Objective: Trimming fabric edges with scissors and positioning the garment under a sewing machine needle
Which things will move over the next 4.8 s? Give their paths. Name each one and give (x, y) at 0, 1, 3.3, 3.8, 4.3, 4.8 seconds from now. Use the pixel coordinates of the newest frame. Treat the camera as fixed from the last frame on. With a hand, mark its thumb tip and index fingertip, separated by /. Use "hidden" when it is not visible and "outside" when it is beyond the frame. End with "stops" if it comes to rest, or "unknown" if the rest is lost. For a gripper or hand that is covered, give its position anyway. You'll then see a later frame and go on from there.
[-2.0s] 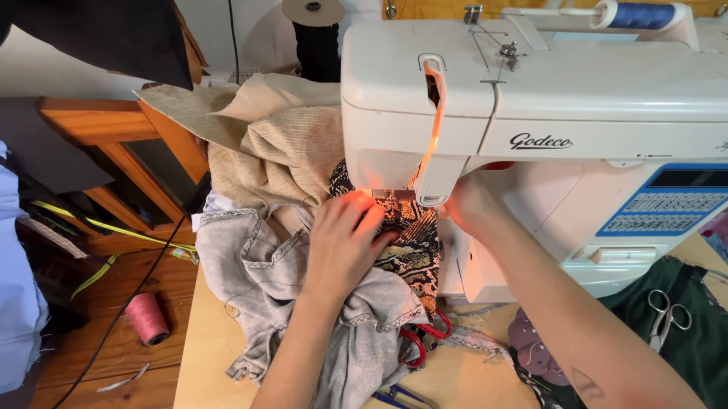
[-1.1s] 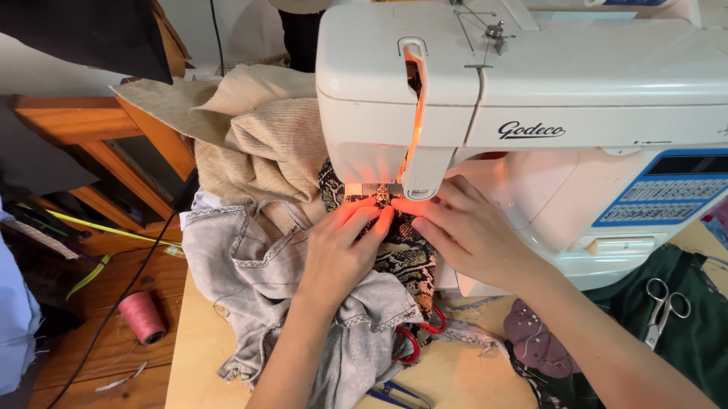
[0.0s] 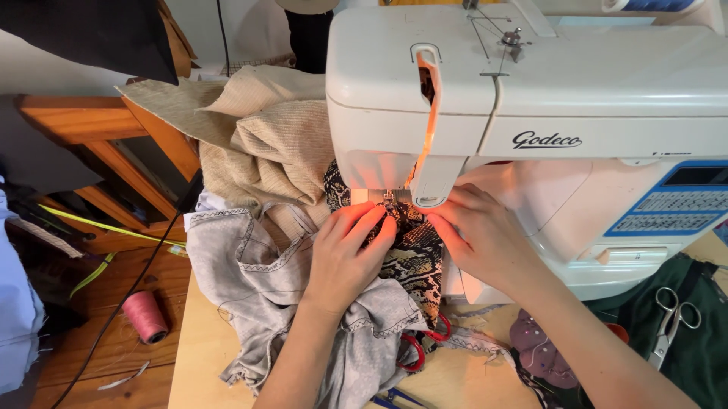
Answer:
left hand: (387, 223)/(391, 226) (394, 224)/(385, 219) (396, 218)/(381, 209) stops
right hand: (432, 214)/(426, 215) (459, 152)/(449, 130) unknown

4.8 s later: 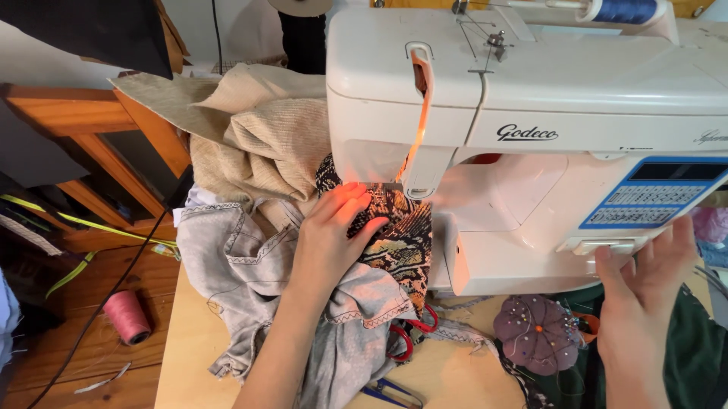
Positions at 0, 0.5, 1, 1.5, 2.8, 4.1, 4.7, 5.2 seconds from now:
snake-print garment with pale grey reverse side: (324, 273) (323, 273) (324, 271) (326, 273) (323, 271) (324, 281) (323, 288) (318, 301)
left hand: (386, 219)/(369, 201) (383, 222)/(368, 203) (382, 224)/(370, 204) (385, 221)/(369, 200) (377, 229)/(368, 197) (376, 218)/(346, 225) (367, 249)/(354, 256) (359, 286)/(350, 286)
right hand: (597, 250)/(679, 210) (595, 241)/(647, 212) (607, 246)/(644, 207) (606, 248)/(654, 209) (608, 250)/(673, 221) (463, 138)/(459, 126) (452, 145)/(444, 143) (437, 152)/(428, 162)

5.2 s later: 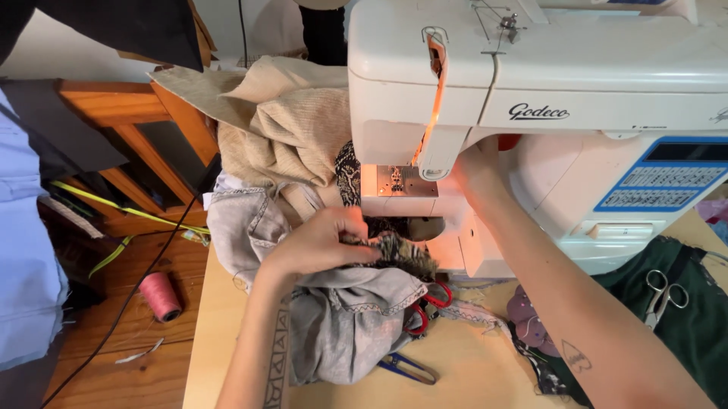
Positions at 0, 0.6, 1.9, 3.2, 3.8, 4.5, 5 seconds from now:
snake-print garment with pale grey reverse side: (334, 270) (329, 274) (318, 273) stops
blue thread snips: (407, 368) (399, 365) (410, 267) (411, 276) (407, 274) (397, 267) (401, 266)
left hand: (373, 257)/(365, 258) (355, 257)/(353, 244) (371, 265)/(373, 236) (358, 250)/(373, 239) (374, 263)/(371, 237) stops
right hand: (449, 134)/(441, 144) (389, 392)/(407, 359) (382, 269)/(390, 248) (394, 277)/(395, 258) (389, 274)/(395, 265) (382, 268)/(390, 259) (386, 266)/(393, 265)

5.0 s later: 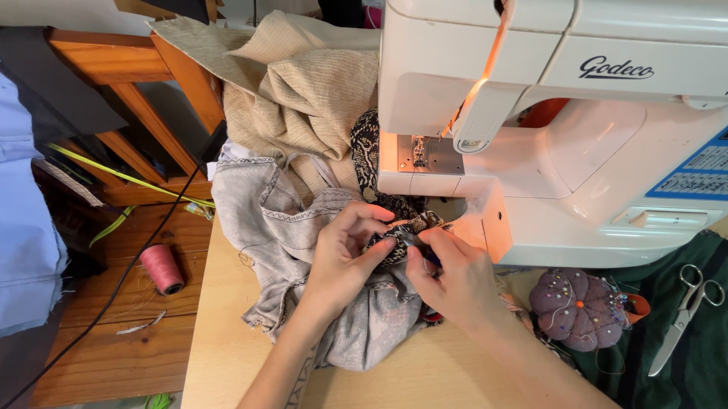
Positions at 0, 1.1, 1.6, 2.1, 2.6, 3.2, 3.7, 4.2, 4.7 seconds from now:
blue thread snips: (423, 249) (418, 249) (428, 249) (421, 250) (446, 242) (444, 246) (461, 236) (434, 247) (430, 260)
left hand: (395, 240)/(392, 216) (402, 247)/(398, 221) (403, 245)/(397, 223) (406, 247)/(400, 225) (392, 237)/(385, 221) (409, 251)/(404, 233) (403, 248)/(402, 234) (384, 235)/(391, 258) (388, 238)/(391, 265)
right hand: (411, 248)/(417, 247) (406, 249)/(414, 244) (413, 240)/(419, 254) (411, 247)/(416, 254) (435, 235)/(428, 244) (417, 241)/(419, 244) (429, 231)/(433, 219) (424, 251)/(417, 264) (420, 253)/(419, 268)

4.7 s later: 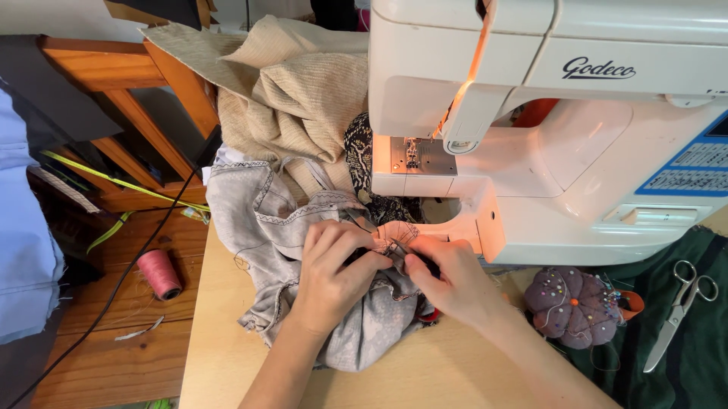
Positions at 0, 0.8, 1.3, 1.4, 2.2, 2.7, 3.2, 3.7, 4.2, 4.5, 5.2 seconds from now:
blue thread snips: (423, 260) (402, 252) hidden hidden hidden hidden (434, 226) (378, 222) (422, 215) (425, 255) (436, 245)
left hand: (379, 239)/(382, 266) (379, 241)/(384, 269) (379, 241)/(382, 268) (379, 240)/(382, 267) (382, 241)/(384, 270) (383, 240)/(383, 267) (379, 235)/(381, 256) (373, 241)/(372, 264) (377, 248)/(379, 260) (367, 234)/(372, 249) (377, 244)/(373, 265)
right hand: (412, 254)/(412, 269) (409, 250)/(416, 269) (409, 243)/(417, 271) (411, 240)/(415, 269) (406, 243)/(414, 272) (418, 231)/(418, 259) (412, 222)/(418, 199) (382, 219)/(389, 213) (403, 216)/(413, 211) (391, 258)/(396, 223) (411, 253)/(415, 236)

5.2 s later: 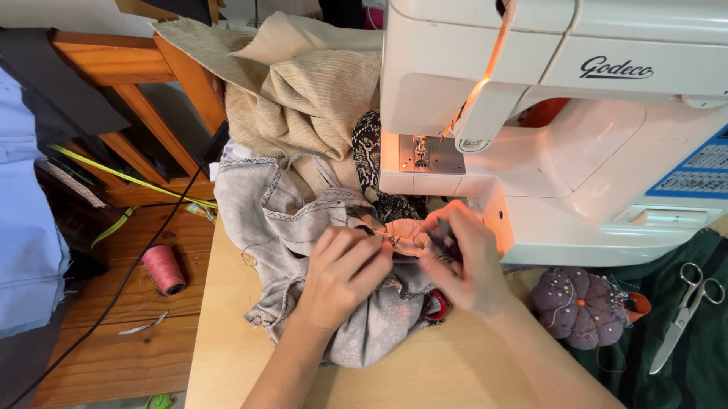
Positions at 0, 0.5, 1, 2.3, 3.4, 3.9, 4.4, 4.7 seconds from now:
blue thread snips: (446, 243) (431, 248) (425, 247) (415, 253) (440, 250) (457, 213) (434, 239) (433, 245)
right hand: (421, 251)/(425, 234) (420, 253)/(432, 257) (409, 257)/(423, 260) (411, 253)/(434, 267) (406, 245)/(407, 240) (437, 222)/(430, 221) (434, 239)/(421, 244) (429, 248)/(424, 244)

